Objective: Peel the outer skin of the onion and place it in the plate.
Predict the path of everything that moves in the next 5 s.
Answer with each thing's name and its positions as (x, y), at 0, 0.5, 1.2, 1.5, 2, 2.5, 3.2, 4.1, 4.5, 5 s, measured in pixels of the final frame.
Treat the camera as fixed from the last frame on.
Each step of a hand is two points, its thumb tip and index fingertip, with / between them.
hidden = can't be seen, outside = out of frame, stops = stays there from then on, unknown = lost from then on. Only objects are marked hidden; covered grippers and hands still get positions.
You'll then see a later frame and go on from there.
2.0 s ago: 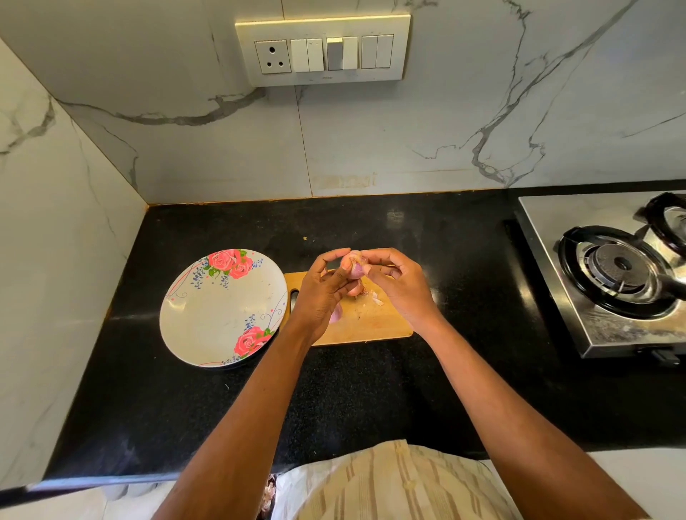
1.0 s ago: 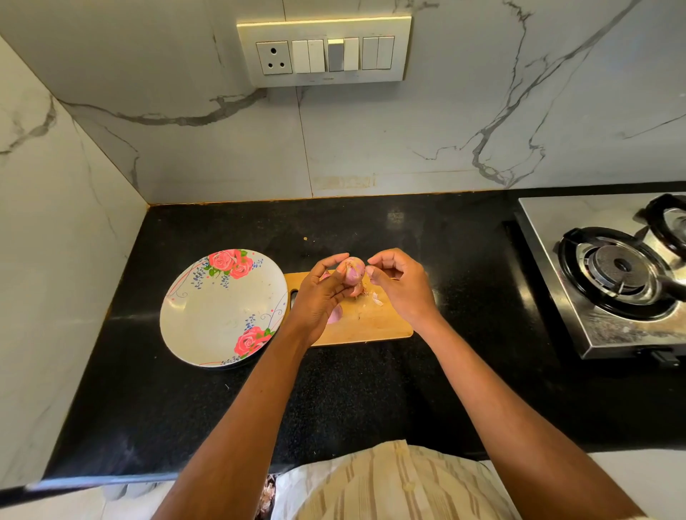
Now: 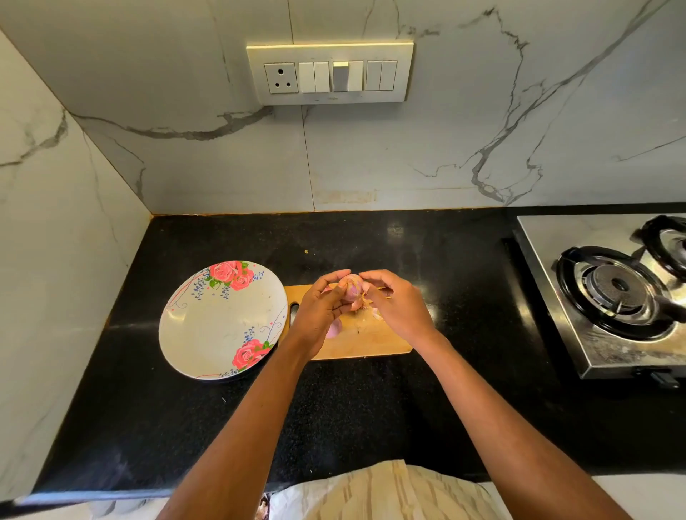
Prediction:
right hand: (365, 284)/(359, 277) (370, 284)/(366, 278) (368, 287)/(366, 283) (364, 285)/(363, 279) (368, 291)/(369, 290) (366, 291)/(368, 289) (366, 294)/(368, 292) (368, 290)/(366, 285) (388, 286)/(377, 289) (362, 291)/(362, 288)

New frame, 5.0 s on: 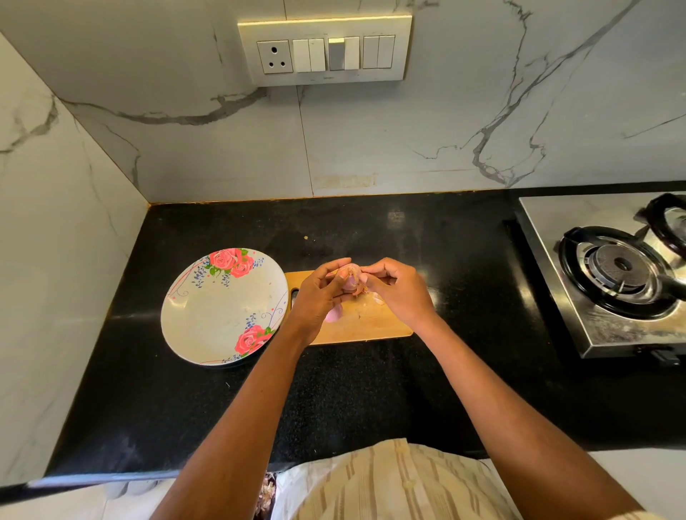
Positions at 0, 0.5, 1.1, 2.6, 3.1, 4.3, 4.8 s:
right hand: (363, 276)/(363, 273) (363, 276)/(363, 275) (364, 272)/(363, 266) (372, 279)/(367, 274) (363, 266)/(362, 265) (366, 271)/(365, 270) (376, 279)/(376, 270)

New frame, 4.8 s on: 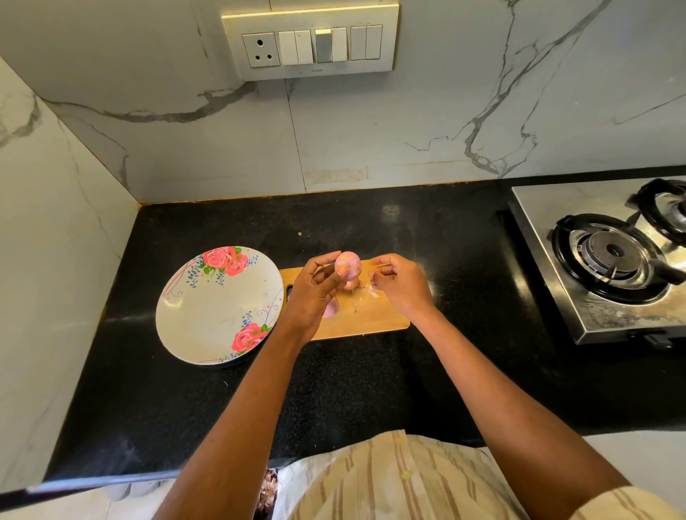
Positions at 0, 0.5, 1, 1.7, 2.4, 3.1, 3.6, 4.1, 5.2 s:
right hand: (371, 273)/(371, 264) (359, 263)/(357, 255) (364, 263)/(357, 261) (365, 262)/(362, 259) (363, 263)/(358, 255) (365, 264)/(363, 261) (366, 266)/(364, 264) (366, 270)/(365, 268) (365, 269)/(364, 270)

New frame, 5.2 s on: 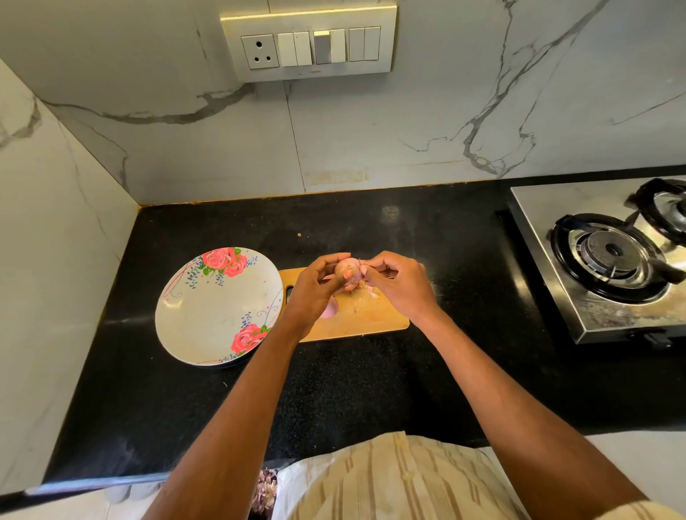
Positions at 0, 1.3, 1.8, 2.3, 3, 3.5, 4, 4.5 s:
right hand: (364, 269)/(364, 270) (362, 267)/(359, 257) (367, 264)/(363, 262) (364, 266)/(362, 263) (365, 271)/(363, 268) (362, 270)/(362, 269) (373, 282)/(370, 271) (360, 271)/(364, 260)

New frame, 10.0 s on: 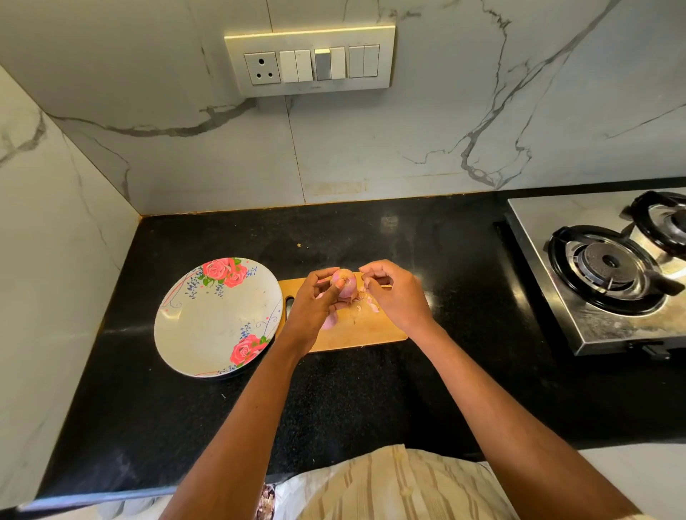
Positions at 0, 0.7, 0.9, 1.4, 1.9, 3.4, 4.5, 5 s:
right hand: (369, 282)/(363, 273) (364, 275)/(360, 267) (365, 275)/(363, 268) (363, 280)/(360, 271) (361, 277)/(357, 272) (370, 279)/(372, 289) (360, 276)/(356, 269) (359, 280)/(356, 270)

